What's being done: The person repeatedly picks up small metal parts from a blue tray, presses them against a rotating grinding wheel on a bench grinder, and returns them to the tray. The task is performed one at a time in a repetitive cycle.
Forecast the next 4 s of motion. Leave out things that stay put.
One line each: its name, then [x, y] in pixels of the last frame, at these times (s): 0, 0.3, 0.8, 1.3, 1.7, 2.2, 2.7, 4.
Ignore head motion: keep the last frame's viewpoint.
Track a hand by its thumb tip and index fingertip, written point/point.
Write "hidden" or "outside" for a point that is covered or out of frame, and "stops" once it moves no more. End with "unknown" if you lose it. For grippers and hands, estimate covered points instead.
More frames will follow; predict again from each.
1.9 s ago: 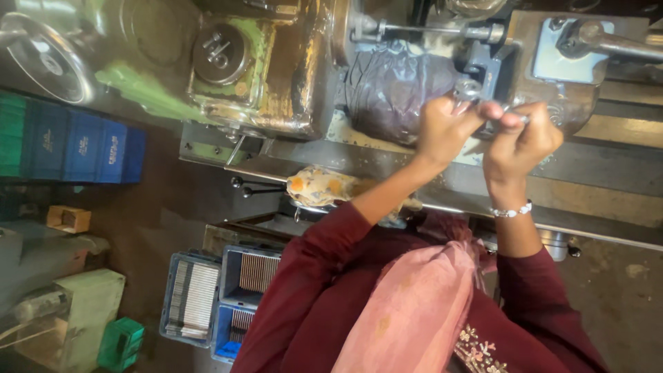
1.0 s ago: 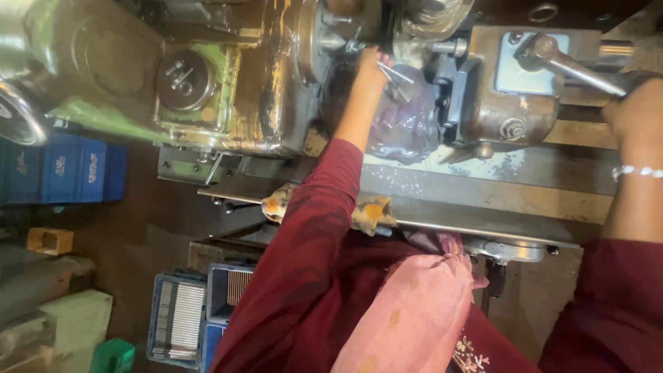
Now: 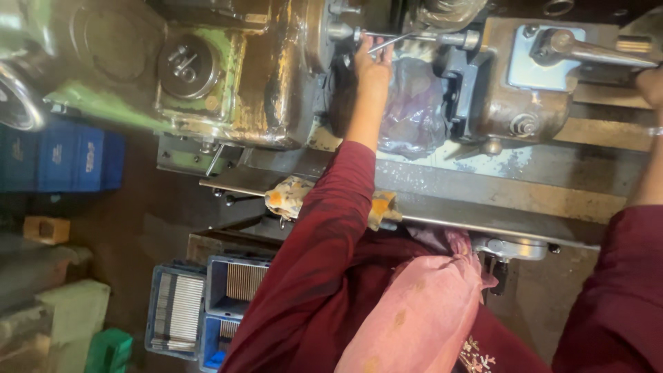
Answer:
thin steel rod: [388, 42] [389, 37] [385, 28] [392, 73] [309, 70] [224, 256] [215, 291] hidden
thin steel rod: [397, 35] [400, 29] [400, 20] [394, 36] [394, 36] hidden hidden hidden
round metal driving collar: hidden hidden hidden hidden [310, 62] [227, 253] [219, 287] hidden
round metal driving collar: [358, 35] [358, 30] [355, 20] [354, 35] [354, 35] hidden hidden hidden
left hand: [363, 37]/[367, 34] [363, 35]/[367, 33] [359, 26]/[365, 21] [352, 45]/[362, 41] [310, 82]/[303, 74] [230, 250]/[232, 254] [221, 280]/[219, 289] [270, 252]/[271, 246]
right hand: [626, 76]/[635, 70] [629, 103]/[639, 94] [637, 89]/[655, 79] [630, 223]/outside [480, 204]/[494, 194] [326, 251]/[329, 252] [242, 271]/[238, 284] [378, 256]/[378, 253]

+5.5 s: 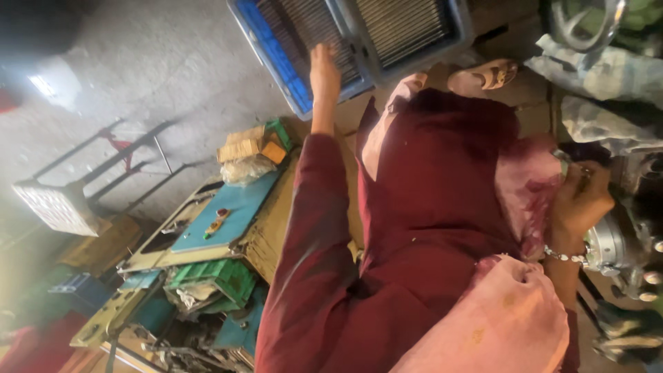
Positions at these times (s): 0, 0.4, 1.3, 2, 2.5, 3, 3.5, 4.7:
round metal driving collar: hidden hidden [531, 94] [543, 198] [531, 273] [563, 264] outside outside
small metal wrench: hidden hidden [585, 209] [605, 249] outside outside outside outside
left hand: [332, 55]/[330, 49] [479, 66]/[490, 54] [592, 171]/[589, 164] [600, 313]/outside outside outside outside outside
right hand: [576, 170]/[579, 168] [578, 115]/[582, 112] [582, 201]/[605, 204] [620, 256]/[581, 252] [552, 265]/[534, 288] outside/[653, 352] outside outside

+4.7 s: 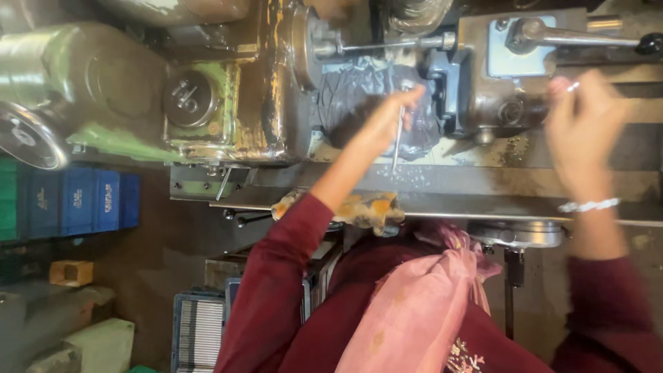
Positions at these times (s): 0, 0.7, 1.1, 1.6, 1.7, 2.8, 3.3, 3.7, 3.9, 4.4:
steel tailstock lever with black knob: [590, 40] [572, 50] [573, 49] [574, 47] [575, 50] [568, 55] [589, 46] [589, 46] [589, 46] hidden
thin steel rod: [380, 46] [384, 87] [384, 84] [377, 68] [373, 69] [378, 54] [378, 69] [370, 99] [302, 72] [263, 257]
thin steel rod: [398, 140] [380, 94] [370, 78] [360, 61] [358, 63] [372, 46] [378, 47] [378, 47] [378, 47] hidden
round metal driving collar: [340, 47] [349, 63] [354, 71] [339, 64] [335, 66] [337, 50] [338, 50] [338, 50] [338, 50] hidden
round metal driving collar: hidden hidden hidden hidden hidden hidden hidden hidden [302, 71] [265, 255]
left hand: [416, 91]/[412, 101] [361, 53]/[363, 56] [359, 69]/[359, 69] [347, 59]/[351, 61] [345, 58]/[350, 61] [350, 53]/[349, 49] [342, 59]/[351, 51] [337, 65]/[346, 69] [306, 88]/[305, 93] [274, 247]/[275, 248]
right hand: [569, 92]/[565, 101] [604, 68]/[617, 66] unknown

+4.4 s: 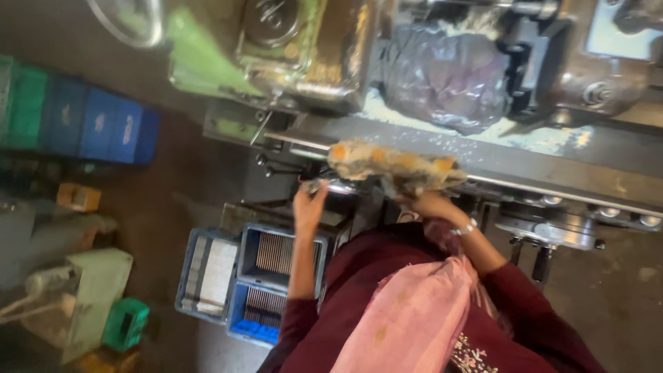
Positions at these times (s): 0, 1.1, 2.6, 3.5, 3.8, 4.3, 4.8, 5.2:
round metal driving collar: [313, 188] [328, 218] hidden [452, 213] [443, 208] [432, 207] [383, 208] [334, 208]
small metal wrench: hidden hidden hidden hidden hidden hidden [358, 192] [357, 213]
left hand: [325, 180]/[323, 183] [331, 209]/[326, 210] [311, 241]/[302, 233] [340, 251]/[338, 246] [343, 258]/[342, 251] [305, 254]/[303, 249] [347, 199]/[336, 177] [336, 210]/[339, 199]
right hand: [402, 202]/[401, 206] [349, 216]/[349, 223] [466, 203]/[466, 200] [463, 211]/[465, 210] [453, 207]/[458, 206] [431, 200]/[436, 198] [347, 195]/[356, 192] [351, 216]/[356, 212]

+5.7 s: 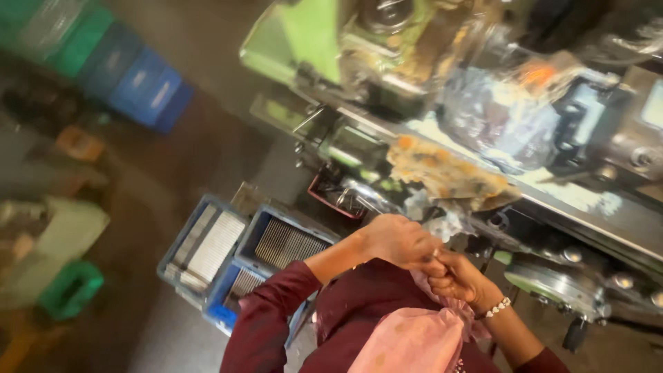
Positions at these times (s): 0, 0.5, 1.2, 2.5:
thin steel rod: hidden hidden [605, 14] [537, 77]
thin steel rod: [426, 212] [496, 212] hidden [515, 77]
round metal driving collar: hidden hidden [570, 6] [511, 59]
round metal driving collar: [427, 212] [496, 212] hidden hidden
left hand: [440, 260]/[431, 247] [510, 206]/[490, 198] [596, 111]/[563, 102] [508, 69]/[506, 68]
right hand: [432, 255]/[441, 268] [475, 229]/[488, 240] [626, 140]/[619, 152] outside

